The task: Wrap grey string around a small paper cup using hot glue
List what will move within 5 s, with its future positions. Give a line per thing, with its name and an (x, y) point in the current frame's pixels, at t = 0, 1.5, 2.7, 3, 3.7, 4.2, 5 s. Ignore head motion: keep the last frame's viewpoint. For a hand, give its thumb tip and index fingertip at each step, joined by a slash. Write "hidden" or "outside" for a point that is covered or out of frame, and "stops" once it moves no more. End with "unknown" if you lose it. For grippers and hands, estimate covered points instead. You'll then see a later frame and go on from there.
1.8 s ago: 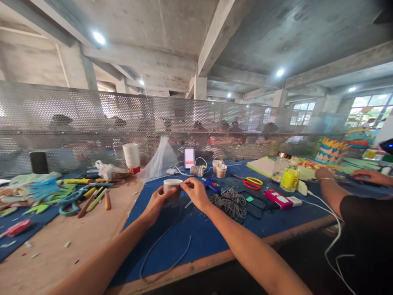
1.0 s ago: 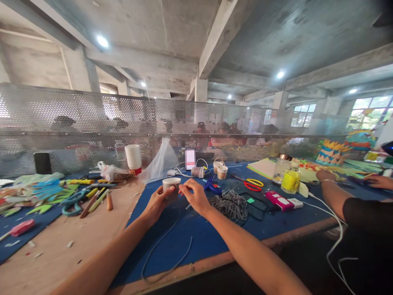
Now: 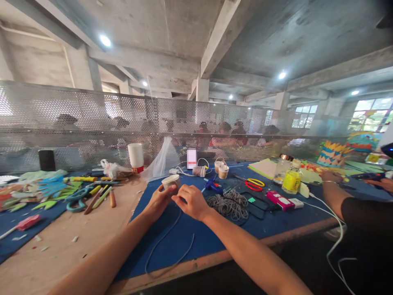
blue hot glue gun: (214, 186) (203, 171) (195, 185) stops
right hand: (173, 197)/(176, 201) (201, 176)/(201, 173) (186, 189)/(192, 192) (184, 191)/(191, 194) (185, 191)/(192, 193) stops

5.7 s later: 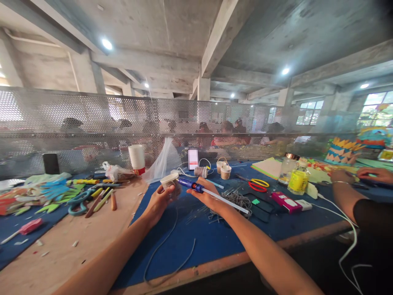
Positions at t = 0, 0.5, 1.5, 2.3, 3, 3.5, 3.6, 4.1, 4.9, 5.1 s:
blue hot glue gun: (196, 187) (197, 186) (198, 185) (198, 186) (196, 188) (205, 176) (207, 176) (212, 185) (216, 189) (216, 189)
right hand: (188, 190)/(195, 193) (189, 189)/(196, 192) (190, 187)/(199, 190) (190, 188)/(199, 191) (187, 192)/(196, 194) (202, 179)/(205, 178) (207, 181)/(210, 178) (213, 191)/(218, 185) (185, 190)/(188, 190) (174, 196)/(181, 190)

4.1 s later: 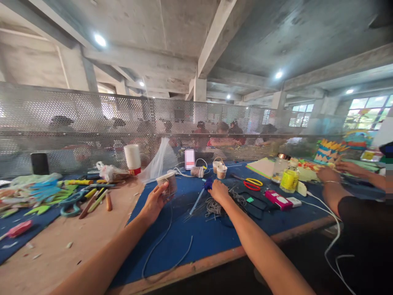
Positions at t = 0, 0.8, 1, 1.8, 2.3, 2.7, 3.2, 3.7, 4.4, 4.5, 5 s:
small paper cup wrapped in string: (168, 184) (169, 185) (169, 184) (172, 187) (173, 187) (174, 187) stops
left hand: (169, 183)/(171, 182) (173, 186)/(172, 181) (174, 187)/(173, 182) (175, 187)/(175, 182) (175, 187)/(177, 181) stops
right hand: (209, 190)/(214, 184) (182, 189)/(185, 189) (171, 195)/(178, 189) (183, 182)/(184, 184) (185, 180)/(186, 183) stops

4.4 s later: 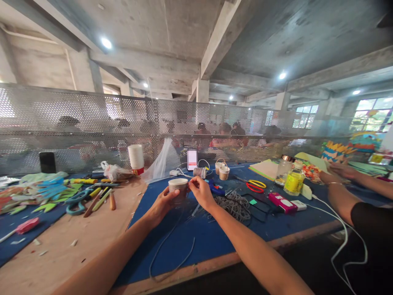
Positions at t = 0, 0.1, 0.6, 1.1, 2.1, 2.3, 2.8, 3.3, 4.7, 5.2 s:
right hand: (189, 183)/(190, 185) (189, 183)/(189, 185) (189, 183)/(190, 186) (189, 183)/(190, 185) (188, 183)/(190, 186) (189, 184)/(190, 186) (187, 181)/(187, 184) (180, 191)/(183, 183) (179, 194)/(184, 181) (184, 191)/(183, 191)

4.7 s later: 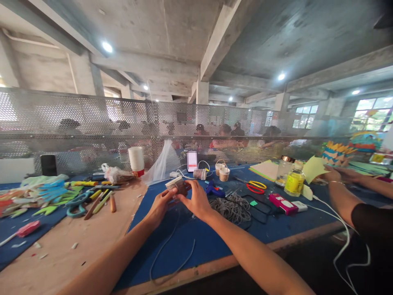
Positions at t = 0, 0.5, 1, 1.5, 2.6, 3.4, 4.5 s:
blue hot glue gun: (216, 191) (216, 191) (216, 191) (216, 191) (208, 175) (196, 191) (196, 193)
right hand: (179, 195)/(184, 183) (184, 193)/(183, 192) (178, 197)/(176, 197) (205, 179)/(203, 179) (209, 177)/(210, 174) (190, 195)/(195, 196) (189, 197)/(197, 198)

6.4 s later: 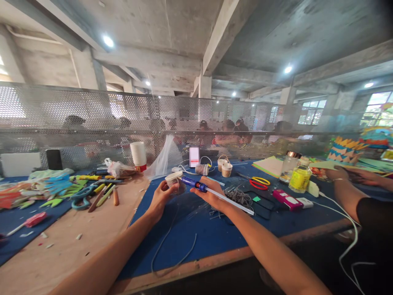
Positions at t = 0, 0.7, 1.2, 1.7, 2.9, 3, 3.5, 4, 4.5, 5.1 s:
blue hot glue gun: (198, 186) (200, 185) (200, 185) (200, 184) (202, 182) (202, 182) (202, 181) (202, 180) (206, 175) (211, 180)
right hand: (192, 189)/(200, 192) (193, 188)/(201, 191) (193, 187)/(200, 191) (194, 187)/(200, 190) (195, 185)/(202, 188) (195, 185)/(203, 189) (195, 184)/(203, 188) (196, 184)/(204, 188) (201, 179)/(204, 179) (214, 187)/(217, 182)

